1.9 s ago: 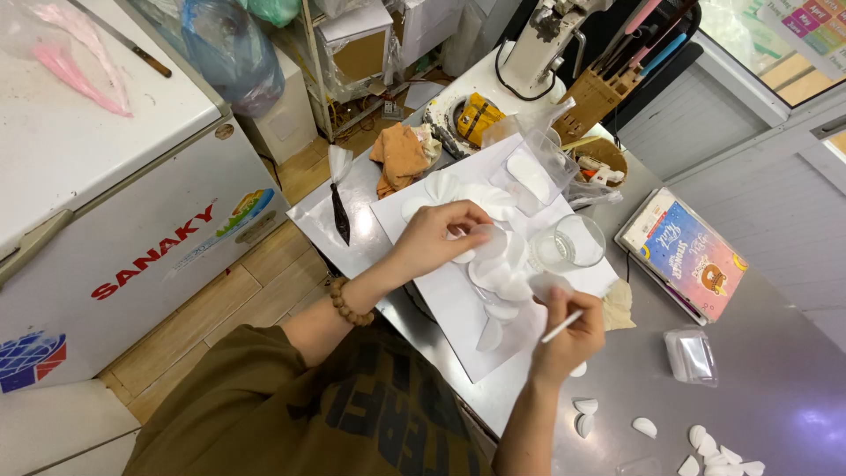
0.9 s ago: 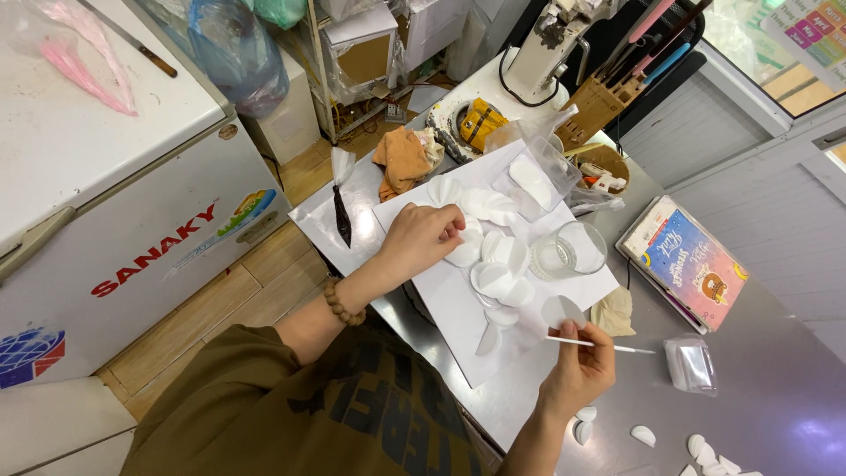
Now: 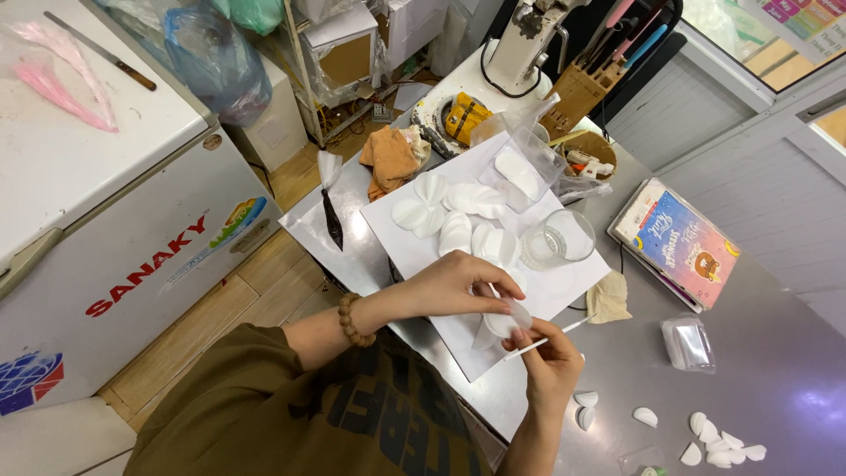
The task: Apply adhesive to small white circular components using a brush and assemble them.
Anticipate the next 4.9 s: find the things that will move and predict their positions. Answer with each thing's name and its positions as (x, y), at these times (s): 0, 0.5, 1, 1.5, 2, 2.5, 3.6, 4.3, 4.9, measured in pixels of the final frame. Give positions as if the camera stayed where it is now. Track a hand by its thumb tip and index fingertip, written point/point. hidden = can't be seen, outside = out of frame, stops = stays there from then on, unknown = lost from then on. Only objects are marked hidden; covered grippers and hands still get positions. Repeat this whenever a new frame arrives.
thin white brush: (547, 338) (578, 353) (569, 348) (563, 343) (552, 353) (556, 354) (594, 362) (614, 261) (587, 363)
white paper disc assembly: (516, 317) (543, 327) (540, 322) (535, 317) (522, 324) (523, 326) (546, 349) (487, 312) (491, 304)
white paper disc: hidden (510, 243) (505, 241) (524, 290) (520, 323) (522, 326) hidden hidden hidden
left hand: (507, 311)/(518, 296) (505, 245)/(514, 236) (510, 233)/(515, 224) (521, 288)/(526, 275) (521, 319)/(536, 301) (524, 324)/(543, 307) (516, 382)/(520, 366) (466, 331)/(478, 287) (465, 305)/(489, 279)
right hand: (517, 332)/(522, 320) (552, 338)/(559, 328) (550, 332)/(556, 321) (544, 326)/(551, 313) (539, 345)/(537, 321) (544, 347)/(544, 326) (555, 347)/(580, 333) (662, 263)/(627, 256) (618, 397)/(603, 355)

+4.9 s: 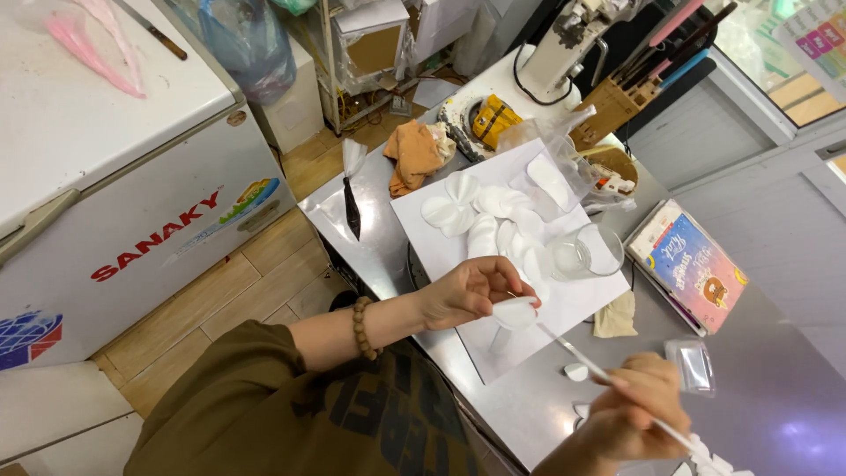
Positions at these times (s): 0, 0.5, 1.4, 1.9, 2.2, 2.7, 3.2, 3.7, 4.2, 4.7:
thin white brush: (611, 381) (608, 390) (540, 356) (582, 345) (581, 344) (585, 350) (577, 361) (585, 361) (618, 267) (602, 375)
white paper disc assembly: (516, 312) (529, 340) (494, 288) (516, 314) (516, 315) (523, 318) (523, 316) (527, 319) (508, 287) (508, 303)
folded white paper disc: (501, 341) (501, 341) (501, 341) (515, 317) (515, 316) (522, 320) hidden hidden hidden hidden
left hand: (491, 311)/(514, 287) (503, 342)/(528, 313) (473, 298)/(483, 258) (487, 321)/(500, 275) (490, 328)/(502, 282) (497, 338)/(518, 306) (518, 321)/(520, 306) (519, 326)/(516, 321) (494, 282)/(503, 275) (499, 289)/(513, 294)
right hand: (642, 418)/(626, 374) (608, 403)/(590, 368) (493, 357)/(528, 346) (501, 333)/(568, 335) (501, 331)/(567, 331) (508, 337)/(567, 339) (506, 333)/(548, 351) (534, 337)/(562, 351) (616, 256)/(614, 259) (589, 346)/(598, 341)

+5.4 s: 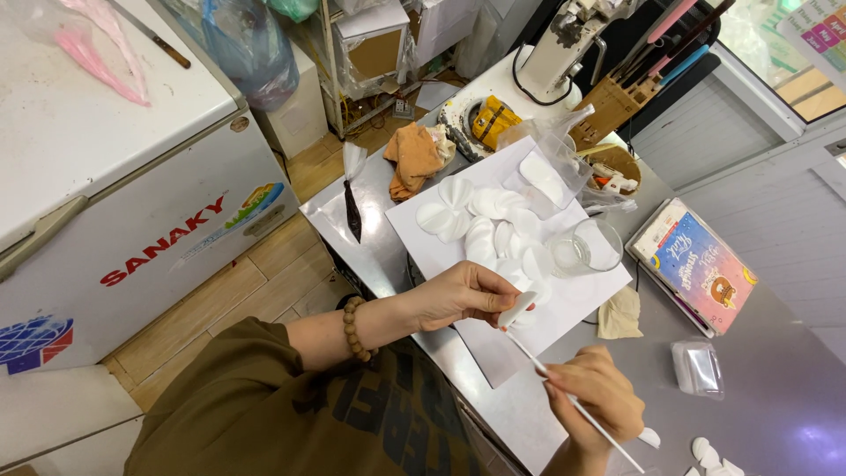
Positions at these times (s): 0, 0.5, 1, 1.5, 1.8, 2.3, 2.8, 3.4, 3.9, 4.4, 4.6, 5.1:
thin white brush: (574, 399) (580, 402) (550, 372) (591, 393) (569, 364) (565, 353) (564, 348) (562, 349) (552, 354) (560, 352) (563, 352) (573, 355)
white paper disc assembly: (517, 308) (516, 312) (515, 377) (563, 367) (536, 326) (528, 312) (528, 309) (531, 309) (526, 311) (535, 314) (532, 317) (542, 330)
white paper disc: hidden hidden (507, 279) (507, 279) (515, 292) (527, 301) (529, 302) (532, 306) hidden hidden hidden hidden
left hand: (508, 298)/(522, 302) (509, 301)/(523, 305) (513, 365)/(531, 353) (510, 289)/(495, 278) (508, 287)/(496, 284) (522, 300)/(510, 301) (521, 303)/(517, 301) (526, 313)/(525, 303) (526, 312)/(527, 293) (529, 314)/(528, 292) (536, 311)/(537, 305) (519, 332)/(536, 320)
right hand: (548, 373)/(557, 365) (555, 375)/(560, 367) (521, 366)/(519, 358) (577, 374)/(580, 369) (548, 335)/(552, 331) (540, 320)/(542, 316) (539, 316)/(541, 313) (539, 314)/(540, 312) (532, 321)/(537, 320) (532, 324)/(540, 318) (540, 327)/(546, 321) (551, 336)/(559, 331)

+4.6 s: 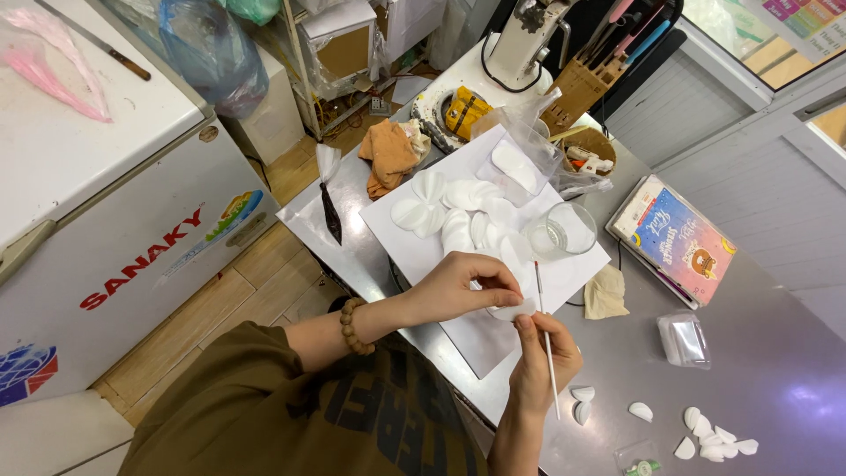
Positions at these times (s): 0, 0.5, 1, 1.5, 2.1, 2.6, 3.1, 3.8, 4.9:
thin white brush: (547, 341) (557, 343) (538, 356) (555, 350) (555, 357) (557, 355) (553, 361) (599, 448) (573, 410)
white paper disc assembly: (513, 309) (525, 320) (499, 326) (529, 335) (526, 343) (527, 338) (529, 338) (590, 422) hidden
white square board: (484, 251) (484, 251) (484, 251) (484, 251) (484, 251) (484, 251) (484, 251) (484, 251) (463, 239)
left hand: (515, 303)/(516, 297) (501, 325)/(517, 312) (519, 305)/(525, 298) (499, 368)/(545, 321) (496, 371)/(538, 331) (505, 368)/(548, 318) (509, 358)/(539, 314) (469, 331)/(491, 281) (426, 206)/(434, 176)
right hand: (523, 318)/(528, 312) (535, 326)/(542, 320) (508, 331)/(515, 326) (540, 360)/(539, 338) (538, 364)/(536, 351) (531, 363)/(539, 349) (514, 355)/(538, 354) (598, 420)/(604, 435) (578, 386)/(598, 383)

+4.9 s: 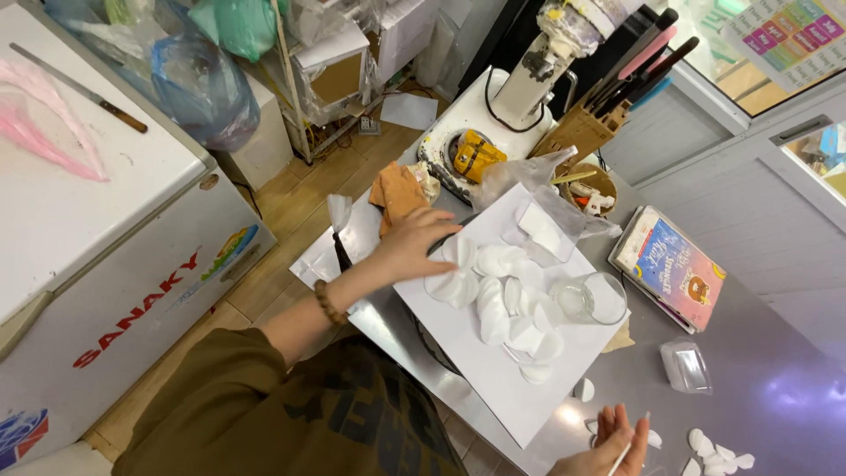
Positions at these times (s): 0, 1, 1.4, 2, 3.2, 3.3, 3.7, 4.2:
thin white brush: (624, 452) (583, 411) (552, 369) (557, 391) (562, 384) (563, 384) (666, 409) (624, 279)
creased white paper disc: (456, 253) (486, 270) (527, 327) (528, 348) (525, 372) (526, 370) (521, 315) (504, 320)
white square board: (512, 311) (515, 289) stops
left hand: (455, 262)/(459, 228) (493, 294)/(500, 251) (515, 348)/(551, 310) (506, 365)/(546, 342) (497, 391)/(520, 358) (498, 390)/(523, 359) (499, 296)/(520, 301) (483, 301)/(503, 306)
right hand: (627, 429)/(642, 420) (574, 374)/(598, 362) (527, 342)/(553, 326) (530, 363)/(557, 341) (524, 366)/(559, 340) (528, 367)/(561, 339) (654, 373)/(650, 346) (611, 269)/(621, 277)

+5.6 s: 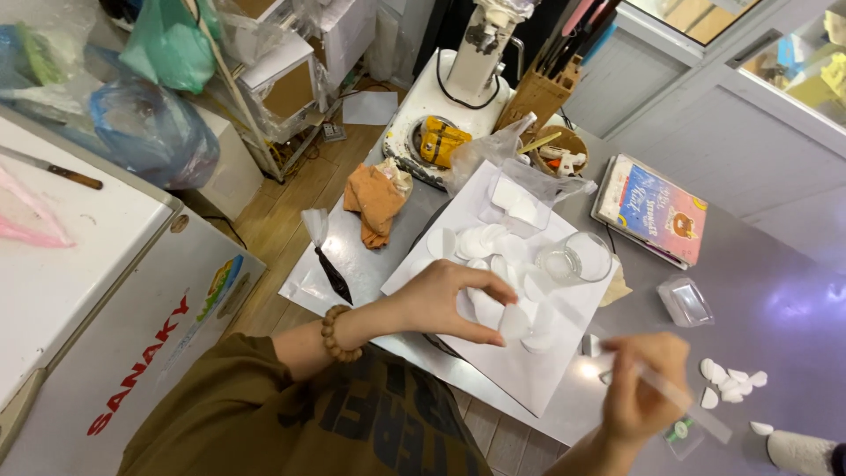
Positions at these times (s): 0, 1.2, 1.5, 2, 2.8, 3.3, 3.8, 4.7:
thin white brush: (661, 385) (597, 362) (592, 370) (604, 360) (578, 380) (591, 397) (580, 377) (588, 363)
creased white paper disc: (513, 321) (509, 338) (507, 338) (509, 343) (544, 373) (563, 359) (554, 339) (556, 322)
white paper disc: hidden hidden hidden hidden hidden (533, 271) (544, 291) (553, 318)
left hand: (496, 340)/(510, 300) (492, 357)/(546, 296) (490, 359)/(545, 295) (491, 362)/(551, 301) (523, 392)/(573, 335) (538, 283)/(532, 267) (536, 286)/(522, 279) (546, 315)/(532, 314)
right hand: (624, 344)/(614, 343) (588, 350)/(577, 342) (586, 358)/(572, 350) (597, 348)/(583, 341) (554, 383)/(554, 371) (575, 375)/(576, 367) (564, 351)/(565, 346) (557, 334)/(562, 330)

